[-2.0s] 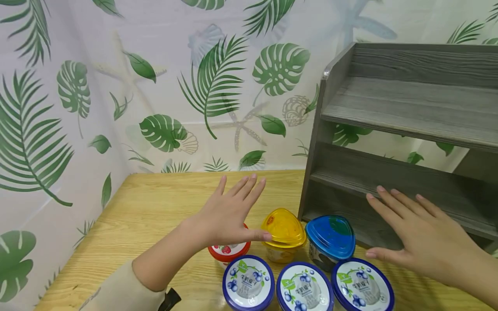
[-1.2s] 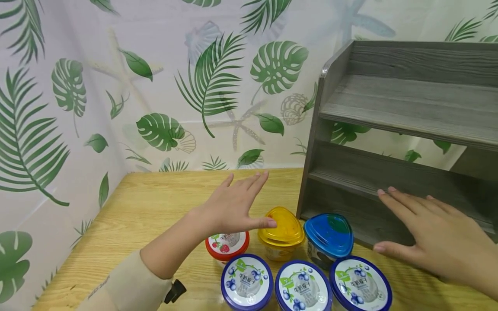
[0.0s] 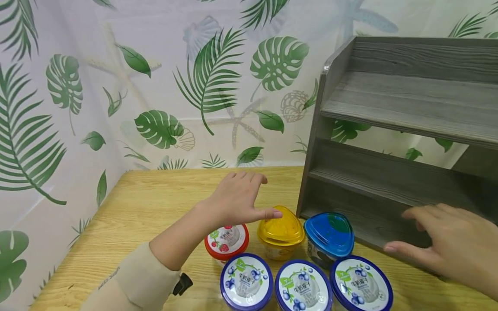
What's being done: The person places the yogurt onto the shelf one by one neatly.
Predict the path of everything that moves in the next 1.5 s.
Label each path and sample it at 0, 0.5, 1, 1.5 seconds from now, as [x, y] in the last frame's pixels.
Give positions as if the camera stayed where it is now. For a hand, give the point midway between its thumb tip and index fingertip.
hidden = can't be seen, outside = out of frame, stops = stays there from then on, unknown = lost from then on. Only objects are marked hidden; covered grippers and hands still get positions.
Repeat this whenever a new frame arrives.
left hand: [279, 194] [287, 191] [294, 190] [301, 186]
right hand: [390, 227] [404, 229] [413, 231] [432, 225]

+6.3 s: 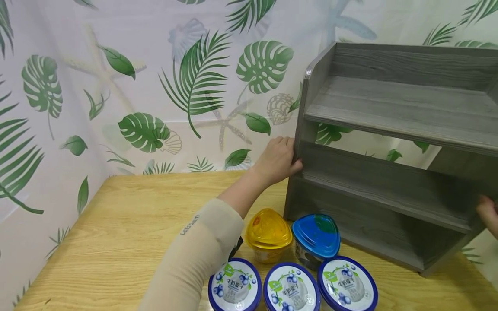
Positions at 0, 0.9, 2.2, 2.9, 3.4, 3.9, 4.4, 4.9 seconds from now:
gray wooden shelf: [393, 152] [385, 154] [359, 148] [347, 145] [330, 145] [320, 143] [310, 142] [296, 141]
left hand: [300, 153] [290, 159] [274, 162] [265, 164] [255, 164] [247, 165] [237, 166] [228, 168]

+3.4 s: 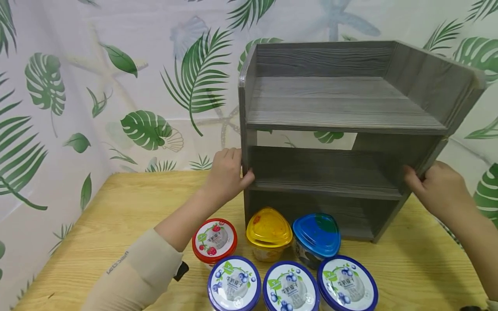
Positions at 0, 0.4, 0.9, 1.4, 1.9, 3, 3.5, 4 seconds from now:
gray wooden shelf: [332, 143] [322, 142] [312, 141] [297, 140] [287, 140] [277, 140] stops
left hand: [256, 163] [247, 164] [238, 165] [228, 167] [218, 167] [209, 167] stops
right hand: [409, 175] [396, 171] [383, 167] [372, 166] [360, 164] [352, 168] stops

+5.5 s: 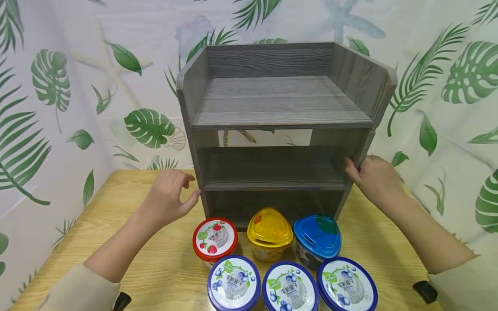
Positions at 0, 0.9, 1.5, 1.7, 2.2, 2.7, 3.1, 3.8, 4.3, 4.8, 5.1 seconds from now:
red-lidded strawberry yogurt tub: [216, 242] [216, 242] [216, 242] [216, 242] [216, 242] [216, 242] [216, 240] [214, 239] [214, 239] [213, 231] [211, 225]
left hand: [207, 183] [213, 216] [213, 230] [213, 237] [216, 247] [220, 250] [221, 249] [217, 244] [217, 243] [214, 235] [213, 230]

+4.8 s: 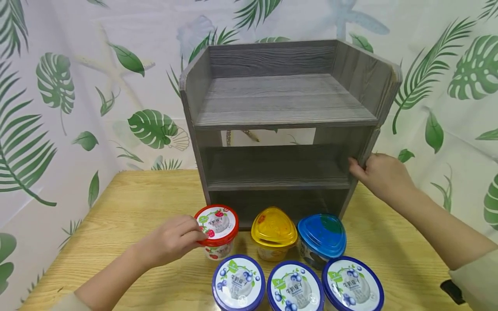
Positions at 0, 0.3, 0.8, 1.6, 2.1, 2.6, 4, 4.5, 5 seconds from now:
red-lidded strawberry yogurt tub: [217, 231] [215, 225] [220, 219] [250, 219] [262, 215] [281, 213] [313, 155] [320, 129] [330, 107]
left hand: [218, 235] [217, 230] [219, 227] [243, 225] [254, 222] [269, 219] [294, 158] [303, 132] [311, 107]

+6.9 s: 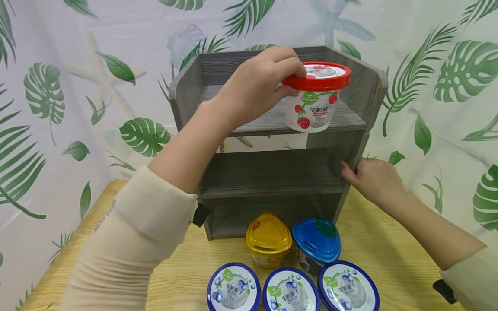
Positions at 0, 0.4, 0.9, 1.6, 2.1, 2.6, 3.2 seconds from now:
red-lidded strawberry yogurt tub: [314, 96] [318, 92] [323, 91] [326, 88] stops
left hand: [304, 92] [306, 88] [311, 86] [316, 84] [319, 84] [320, 80] [316, 95]

